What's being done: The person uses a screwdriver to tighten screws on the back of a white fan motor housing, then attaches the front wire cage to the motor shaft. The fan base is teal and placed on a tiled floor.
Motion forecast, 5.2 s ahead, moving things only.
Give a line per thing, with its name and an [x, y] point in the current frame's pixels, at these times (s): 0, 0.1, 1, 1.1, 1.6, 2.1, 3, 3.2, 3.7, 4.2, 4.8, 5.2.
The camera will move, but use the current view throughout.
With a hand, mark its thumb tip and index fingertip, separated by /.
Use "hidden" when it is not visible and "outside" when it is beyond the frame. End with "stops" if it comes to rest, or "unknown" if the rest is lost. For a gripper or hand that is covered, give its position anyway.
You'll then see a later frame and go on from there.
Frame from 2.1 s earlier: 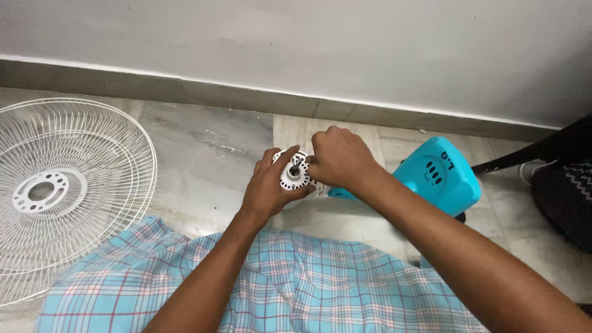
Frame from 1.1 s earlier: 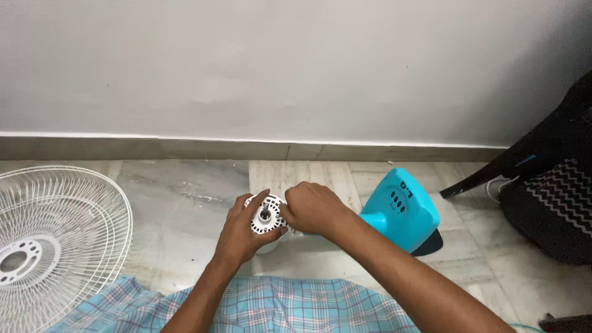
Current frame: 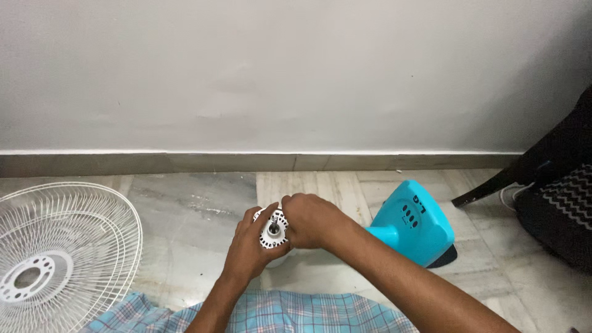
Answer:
green-handled screwdriver: hidden hidden [297, 222] [302, 216] [291, 229] [289, 230] [280, 230] [279, 230] [278, 231] [277, 231] [278, 230] [274, 233]
left hand: [293, 248]/[274, 205] [292, 247]/[276, 204] [293, 248]/[274, 203] [294, 248]/[273, 202] [292, 247]/[268, 200] [293, 247]/[268, 200] [292, 247]/[268, 199] [292, 248]/[268, 200] [279, 249]/[269, 198] [289, 249]/[268, 200] stops
right hand: [292, 232]/[294, 215] [291, 240]/[286, 220] [298, 225]/[303, 220] [298, 224]/[301, 220] [290, 239]/[290, 235] [290, 239]/[291, 237] [290, 236]/[274, 230] [298, 241]/[285, 236] [279, 250]/[279, 231] [275, 236]/[294, 248] [280, 238]/[292, 241] [278, 242]/[288, 237]

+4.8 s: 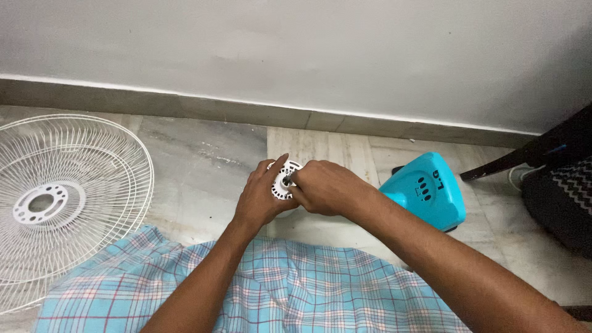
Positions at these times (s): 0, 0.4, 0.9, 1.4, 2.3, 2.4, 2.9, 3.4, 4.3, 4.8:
green-handled screwdriver: [294, 185] [290, 186] [298, 185] [307, 184] [293, 180] [293, 179] [295, 179] [297, 178] [296, 180] [305, 192]
right hand: [295, 192]/[307, 197] [294, 195]/[303, 192] [289, 178]/[307, 190] [302, 192]/[313, 194] [314, 199]/[309, 194] [301, 198]/[302, 191] [299, 196]/[299, 192] [296, 186]/[307, 190] [297, 196]/[309, 195] [308, 199]/[302, 193]

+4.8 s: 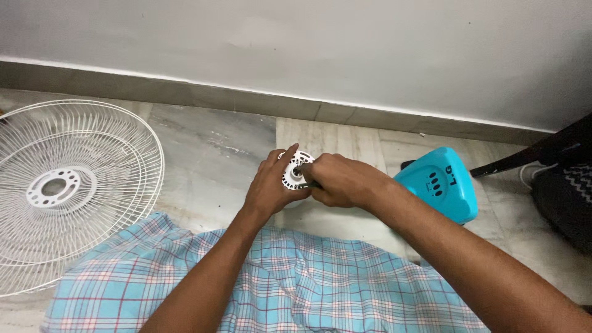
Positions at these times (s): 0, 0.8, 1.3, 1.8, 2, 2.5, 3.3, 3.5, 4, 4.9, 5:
teal table fan with white motor housing: [401, 189] [394, 193] [395, 193] [396, 194] [392, 195] [395, 191] [394, 193] [392, 193] stops
green-handled screwdriver: [313, 183] hidden hidden [304, 166] [306, 164] [332, 172] [330, 173] [328, 175] [319, 171] [317, 151] [316, 149]
left hand: [312, 196]/[295, 145] [310, 197]/[293, 145] [311, 199]/[294, 144] [310, 195]/[292, 143] [310, 195]/[286, 143] [304, 204]/[289, 146] [308, 213]/[291, 152] stops
right hand: [316, 190]/[309, 184] [309, 182]/[308, 172] [310, 182]/[316, 175] [305, 172]/[316, 181] [303, 171]/[319, 182] [326, 174]/[328, 174] [319, 174]/[321, 167] [318, 176]/[320, 170] [312, 175]/[319, 172] [307, 154]/[312, 149] [307, 153]/[305, 151]

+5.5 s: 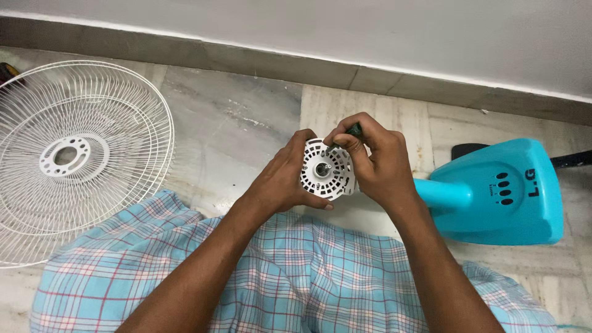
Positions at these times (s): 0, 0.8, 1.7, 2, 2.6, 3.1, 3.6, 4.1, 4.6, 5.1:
green-handled screwdriver: [345, 137] [337, 138] [336, 114] [329, 121] [331, 111] [329, 115] [323, 115] [329, 117] stops
left hand: [329, 214]/[317, 140] [328, 203]/[315, 135] [353, 120]/[343, 98] [340, 111]/[345, 102] [335, 111]/[340, 99] [335, 114]/[344, 98] [327, 103]/[333, 91] [336, 113]/[350, 95] [342, 113]/[340, 95] [338, 108]/[341, 95]
right hand: [338, 134]/[336, 133] [342, 143]/[328, 137] [340, 118]/[333, 113] [330, 123]/[326, 116] [325, 122]/[330, 115] [329, 127]/[327, 116] [324, 127]/[326, 112] [325, 126]/[323, 108] [331, 122]/[325, 113] [329, 122]/[323, 111]

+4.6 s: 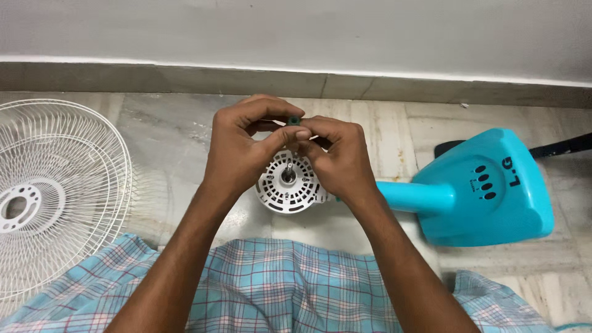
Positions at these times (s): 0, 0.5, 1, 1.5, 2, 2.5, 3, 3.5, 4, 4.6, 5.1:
left hand: [303, 131]/[299, 113] [299, 127]/[300, 113] [301, 131]/[299, 118] [302, 133]/[298, 119] [301, 131]/[297, 120] [290, 124]/[304, 118] [302, 127]/[300, 115] [293, 127]/[306, 115] [297, 130]/[303, 122] [301, 131]/[308, 120] [303, 132]/[313, 127]

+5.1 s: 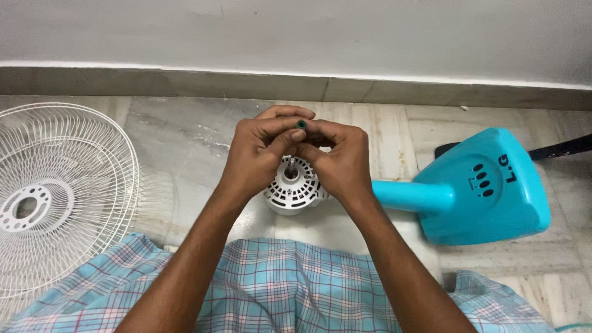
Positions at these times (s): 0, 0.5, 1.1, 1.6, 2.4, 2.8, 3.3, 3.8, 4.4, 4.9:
teal table fan with white motor housing: [407, 196] [407, 196] [415, 193] [430, 194] [359, 151] [387, 152] [398, 148] [413, 131] [368, 132] [436, 120]
green-handled screwdriver: [299, 134] [304, 136] [360, 163] [353, 160] [368, 141] [375, 140] hidden hidden [346, 142] [504, 117]
left hand: [303, 132]/[314, 127] [267, 196]/[251, 124] [289, 214]/[278, 141] [289, 203]/[281, 127] [329, 158]/[229, 42] [390, 165]/[290, 76] [400, 136]/[364, 102] [421, 122]/[353, 58] [357, 131]/[349, 88] [370, 142]/[309, 26]
right hand: [290, 144]/[292, 129] [295, 145]/[299, 136] [360, 211]/[370, 169] [353, 194]/[359, 164] [325, 149]/[350, 122] [344, 133]/[361, 115] [358, 129]/[372, 112] [382, 121]/[382, 111] [334, 147]/[338, 132] [482, 92]/[463, 101]

